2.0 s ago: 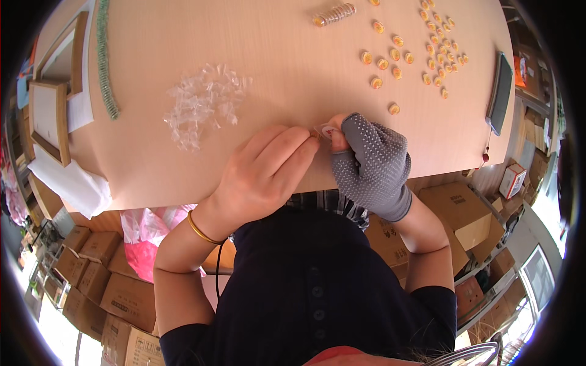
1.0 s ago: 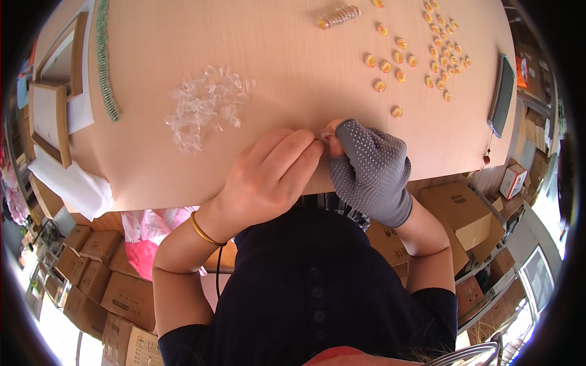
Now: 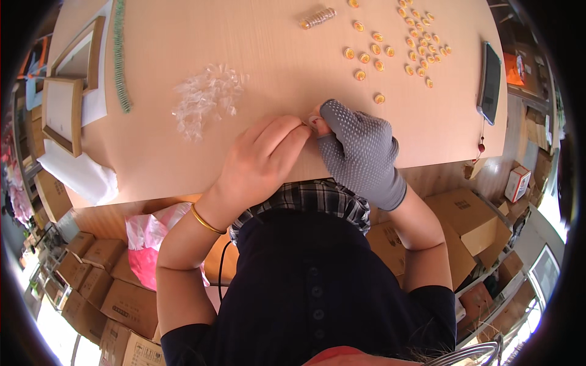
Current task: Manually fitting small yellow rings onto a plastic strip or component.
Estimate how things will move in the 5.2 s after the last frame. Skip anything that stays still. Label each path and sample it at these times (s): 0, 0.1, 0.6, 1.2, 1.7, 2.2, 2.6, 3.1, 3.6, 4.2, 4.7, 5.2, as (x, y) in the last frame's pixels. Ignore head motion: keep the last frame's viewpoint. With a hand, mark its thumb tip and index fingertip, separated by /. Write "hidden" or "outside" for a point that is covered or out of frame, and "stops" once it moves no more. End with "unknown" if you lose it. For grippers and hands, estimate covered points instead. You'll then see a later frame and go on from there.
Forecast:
small razor blade: (312, 121) (313, 117) (439, 113) (417, 101) (411, 101) (361, 113) (348, 117) (314, 106) stops
stack of yellow rings: (319, 18) (319, 18) (319, 18) (315, 18) (333, 23) stops
small yellow ring: (307, 124) (306, 122) (336, 105) (369, 87) stops
left hand: (293, 145)/(302, 130) (291, 141)/(301, 129) (344, 88)/(352, 82) (295, 23)/(289, 12) (294, 21)/(292, 10) (309, 106)/(306, 99) (285, 117)/(288, 103) (294, 124)/(291, 116) (294, 129)/(299, 123) stops
right hand: (322, 129)/(320, 119) (327, 122)/(324, 115) (441, 116)/(433, 110) (417, 103)/(414, 98) (411, 102)/(409, 99) (361, 113)/(366, 103) (350, 115)/(355, 111) (316, 107)/(326, 107) (316, 109)/(322, 105) (319, 112)/(321, 111) (319, 113)/(320, 112) (320, 106)/(322, 107)

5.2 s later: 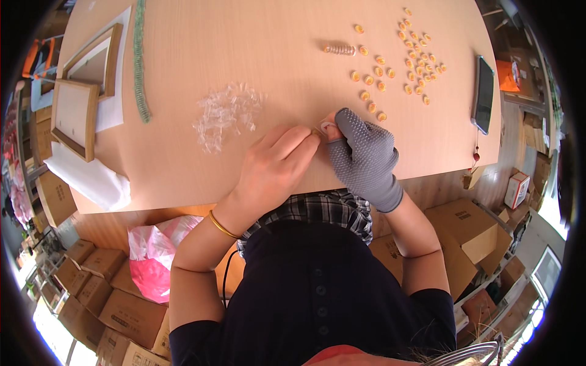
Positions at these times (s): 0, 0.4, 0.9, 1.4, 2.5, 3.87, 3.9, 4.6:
small razor blade: (326, 125) (324, 128) (359, 121) (399, 127) (386, 126) (330, 136) stops
small yellow ring: (316, 132) (316, 132) (317, 134) (354, 96) stops
left hand: (305, 148)/(313, 140) (304, 154)/(313, 141) (305, 141)/(310, 136) (328, 78)/(331, 66) (283, 66)/(281, 58) (309, 152)/(318, 143) stops
right hand: (328, 124)/(330, 124) (324, 132)/(331, 129) (364, 121)/(357, 118) (402, 129)/(394, 124) (388, 128)/(386, 123) (332, 135)/(337, 136) stops

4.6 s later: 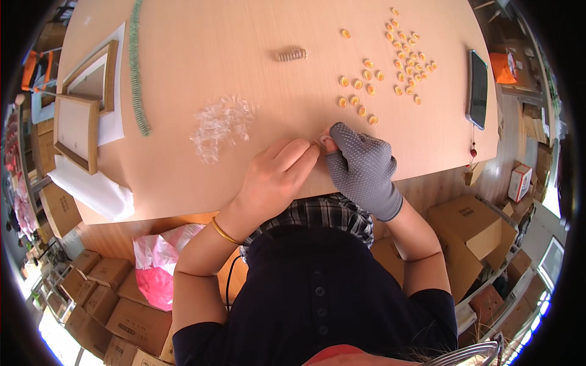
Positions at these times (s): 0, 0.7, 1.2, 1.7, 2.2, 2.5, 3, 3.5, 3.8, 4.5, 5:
small razor blade: (324, 139) (324, 141) (367, 144) (364, 144) (361, 142) (358, 142) (337, 140) (332, 145) (329, 147) stops
stack of yellow rings: (292, 55) (292, 55) (292, 55) (280, 52) (267, 54) (257, 56) stops
small yellow ring: (315, 143) (316, 142) (321, 131) (317, 104) stops
left hand: (306, 162)/(313, 150) (307, 159)/(313, 150) (312, 131)/(310, 127) (263, 61)/(258, 57) (264, 65)/(256, 67) (307, 145)/(299, 144) (306, 158)/(307, 154) (316, 163)/(318, 157) (307, 169)/(318, 159) stops
right hand: (327, 140)/(328, 139) (327, 148)/(329, 142) (367, 144)/(362, 140) (367, 146)/(364, 141) (364, 144)/(363, 139) (359, 143)/(359, 138) (338, 142)/(344, 142) (331, 146)/(338, 146) (330, 153)/(336, 149) stops

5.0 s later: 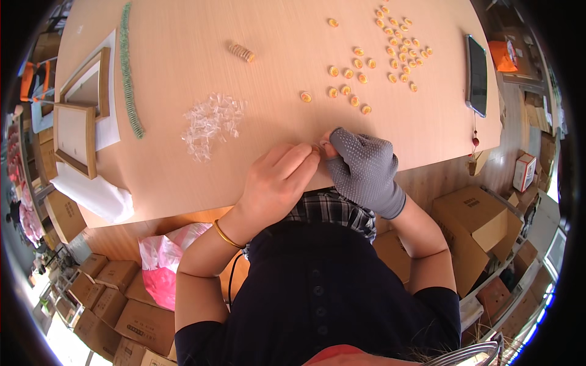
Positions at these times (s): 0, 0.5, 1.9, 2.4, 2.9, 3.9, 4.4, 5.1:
small razor blade: (324, 144) (324, 145) (324, 146) (324, 146) (323, 145) (320, 144) (364, 139) (367, 133)
small yellow ring: (317, 148) (317, 148) (317, 148) (315, 147) (316, 147) (315, 147) (319, 144) (342, 97)
left hand: (306, 162)/(314, 154) (305, 169)/(314, 155) (308, 165)/(315, 157) (306, 169)/(314, 154) (305, 169)/(315, 153) (304, 168)/(314, 154) (308, 154)/(314, 148) (242, 60)/(248, 47)
right hand: (327, 145)/(330, 146) (328, 148)/(328, 145) (327, 162)/(326, 144) (326, 162)/(325, 142) (324, 161)/(324, 144) (326, 151)/(326, 146) (365, 141)/(361, 134) (369, 135)/(364, 131)

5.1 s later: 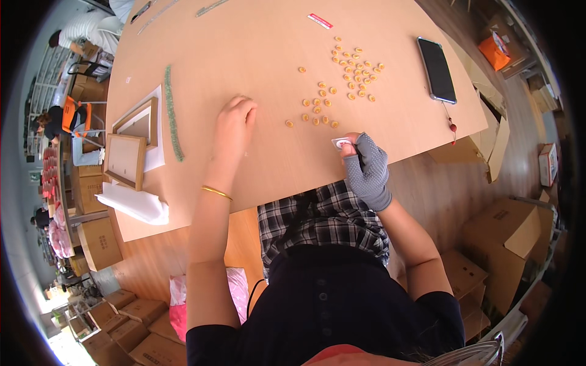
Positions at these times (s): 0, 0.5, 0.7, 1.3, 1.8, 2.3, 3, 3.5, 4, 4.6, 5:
small razor blade: (342, 144) (282, 182) (287, 148) (295, 147) (304, 136) (325, 132) (309, 147) (308, 151) (310, 151) (310, 149) (320, 139)
left hand: (251, 109)/(253, 99) (250, 96)/(251, 88) (249, 97)/(249, 90) (259, 99)/(256, 94) (270, 109)/(268, 104) (301, 159)/(299, 149) (301, 160)/(300, 156) (301, 164)/(301, 156) (301, 164)/(302, 156) (302, 165)/(301, 157) (303, 159)/(300, 155)
right hand: (343, 144)/(340, 143) (283, 180)/(279, 170) (287, 147)/(289, 144) (298, 148)/(290, 135) (306, 136)/(302, 132) (326, 133)/(327, 133) (312, 145)/(313, 144) (311, 149)/(311, 149) (315, 156)/(313, 148) (314, 149)/(315, 148) (324, 137)/(321, 133)

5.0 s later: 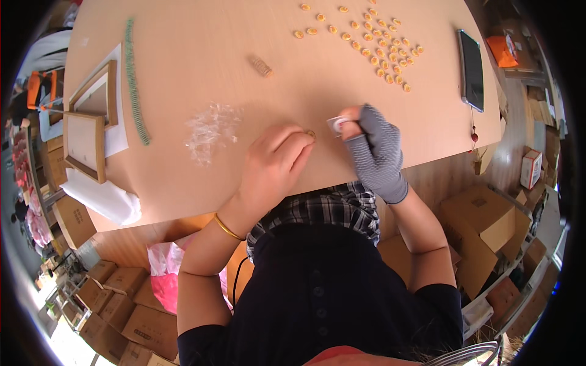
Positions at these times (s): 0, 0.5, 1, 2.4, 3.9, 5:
small razor blade: (338, 125) (375, 109) (365, 105) (318, 132) stops
small yellow ring: (310, 135) (333, 69) stops
left hand: (308, 143)/(307, 140) (270, 70)/(274, 59) (253, 62)/(252, 55) (304, 146)/(305, 140) (303, 151)/(309, 145) (300, 155)/(308, 144)
right hand: (343, 123)/(340, 117) (377, 106)/(369, 104) (368, 104)/(362, 102) (320, 137)/(325, 129) (327, 137)/(329, 135) (329, 134)/(329, 134)

